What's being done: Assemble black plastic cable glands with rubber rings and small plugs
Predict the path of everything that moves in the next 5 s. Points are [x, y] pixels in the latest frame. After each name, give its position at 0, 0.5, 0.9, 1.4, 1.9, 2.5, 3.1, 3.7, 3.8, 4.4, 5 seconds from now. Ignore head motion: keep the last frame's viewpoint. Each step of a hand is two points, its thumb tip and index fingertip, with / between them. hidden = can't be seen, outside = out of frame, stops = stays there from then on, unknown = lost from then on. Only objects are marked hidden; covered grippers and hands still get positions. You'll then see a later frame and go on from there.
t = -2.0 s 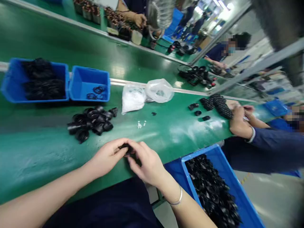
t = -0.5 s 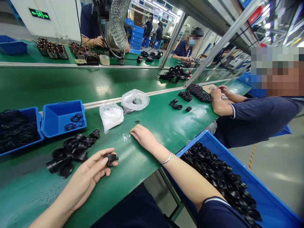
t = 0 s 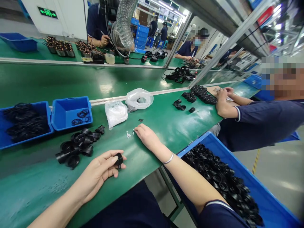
black plastic cable gland: [118, 160] [114, 158] [114, 158] [114, 158] [117, 157] [117, 156] [115, 156] [115, 156] [115, 156] [114, 156] [156, 127]
small white plug: [133, 133] [133, 133] [115, 158] hidden hidden hidden hidden hidden hidden hidden hidden
left hand: [117, 156]/[123, 152] [121, 161]/[122, 149] [117, 163]/[121, 149] [115, 163]/[118, 147] [119, 161]/[119, 146] [121, 160]/[120, 147] [121, 160]/[120, 147] [119, 162]/[120, 148] [118, 163]/[120, 148] [118, 157]/[121, 147] [118, 161]/[119, 147]
right hand: [136, 131]/[134, 132] [135, 130]/[134, 132] [120, 160]/[116, 161] [119, 160]/[116, 162] [127, 145]/[125, 146] [142, 122]/[141, 123] [143, 124]/[143, 126] [119, 157]/[115, 156] [121, 161]/[114, 156] [127, 160]/[119, 151] [116, 174]/[113, 162]

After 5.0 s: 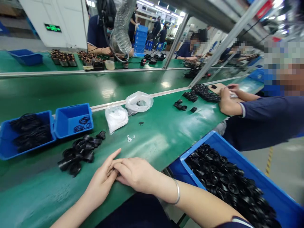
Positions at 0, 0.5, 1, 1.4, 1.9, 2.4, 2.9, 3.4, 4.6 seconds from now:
black plastic cable gland: [157, 129] [175, 115] hidden hidden hidden hidden hidden hidden hidden
black plastic cable gland: hidden hidden hidden [111, 155] [111, 167] [113, 167] [116, 165] [118, 164] [118, 163]
left hand: [119, 167]/[120, 151] [109, 138]/[103, 130] unknown
right hand: [117, 179]/[113, 167] [172, 116]/[175, 114] [166, 126]/[165, 123] [144, 127]/[143, 127] [135, 135]/[136, 137] [136, 136]/[137, 138] [122, 165]/[119, 166] [121, 169]/[115, 168] [124, 159]/[122, 160]

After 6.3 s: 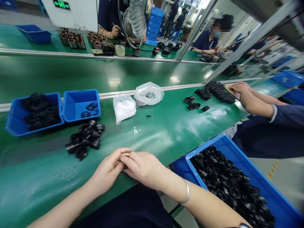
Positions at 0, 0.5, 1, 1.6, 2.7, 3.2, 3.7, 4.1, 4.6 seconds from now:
black plastic cable gland: [123, 165] [187, 111] hidden hidden hidden hidden hidden hidden hidden
black plastic cable gland: hidden hidden hidden [118, 151] [113, 153] [120, 157] [121, 156] [120, 157] [121, 153]
right hand: [126, 171]/[120, 159] [184, 113]/[189, 110] [171, 122]/[169, 121] [141, 131]/[141, 133] [136, 144]/[136, 147] [125, 158]/[122, 157] [123, 160]/[121, 157] [124, 160]/[119, 157] [153, 116]/[151, 115]

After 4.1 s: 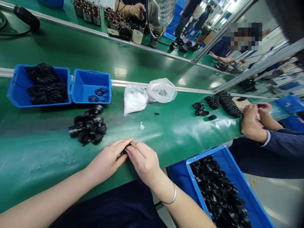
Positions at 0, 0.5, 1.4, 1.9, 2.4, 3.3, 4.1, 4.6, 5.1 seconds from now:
black plastic cable gland: [126, 149] [128, 145] [127, 145] [126, 145] [125, 143] [146, 142] hidden hidden hidden
black plastic cable gland: hidden hidden hidden hidden hidden hidden hidden [135, 154] [123, 144]
left hand: [126, 153]/[133, 139] [133, 151]/[134, 137] [129, 151]/[132, 138] [128, 151]/[131, 137] [128, 150]/[132, 136] [130, 150]/[133, 130] [107, 115]/[107, 118] [139, 151]/[140, 145] [129, 140]/[134, 136]
right hand: [130, 152]/[126, 149] [163, 114]/[161, 113] [130, 146]/[127, 146] [131, 151]/[125, 144] [133, 154]/[126, 142] [144, 144]/[146, 134] [167, 124]/[165, 123] [148, 128]/[147, 128] [148, 129]/[147, 129]

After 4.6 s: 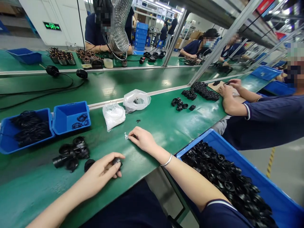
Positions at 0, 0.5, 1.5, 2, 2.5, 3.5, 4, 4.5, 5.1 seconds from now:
black plastic cable gland: [116, 163] [104, 158] [108, 160] [109, 158] [110, 157] stops
left hand: [118, 160]/[122, 155] [107, 152]/[115, 148] [114, 164]/[117, 151] [113, 162]/[116, 150] [112, 163]/[116, 149] [114, 160]/[117, 147] stops
right hand: [130, 137]/[130, 137] [130, 138]/[130, 138] [131, 136]/[129, 135] [127, 140]/[126, 141] [115, 157]/[112, 159] [141, 124]/[140, 124] [140, 121]/[139, 121] [141, 125]/[139, 126] [142, 125]/[142, 127]

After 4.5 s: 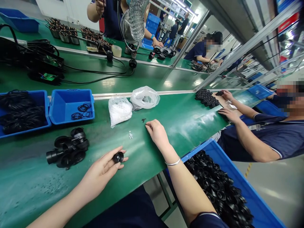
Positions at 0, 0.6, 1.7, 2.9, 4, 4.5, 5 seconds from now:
black plastic cable gland: [118, 157] [110, 160] [101, 163] [99, 163] [107, 178] [178, 119] [197, 104]
left hand: [121, 161]/[124, 147] [120, 160]/[122, 147] [119, 162]/[121, 148] [118, 163]/[122, 148] [118, 167]/[126, 154] unknown
right hand: [148, 126]/[146, 126] [148, 125]/[148, 128] [119, 157]/[117, 157] [123, 170]/[116, 155] [119, 175]/[115, 163] [173, 123]/[177, 120] [141, 136]/[139, 137]

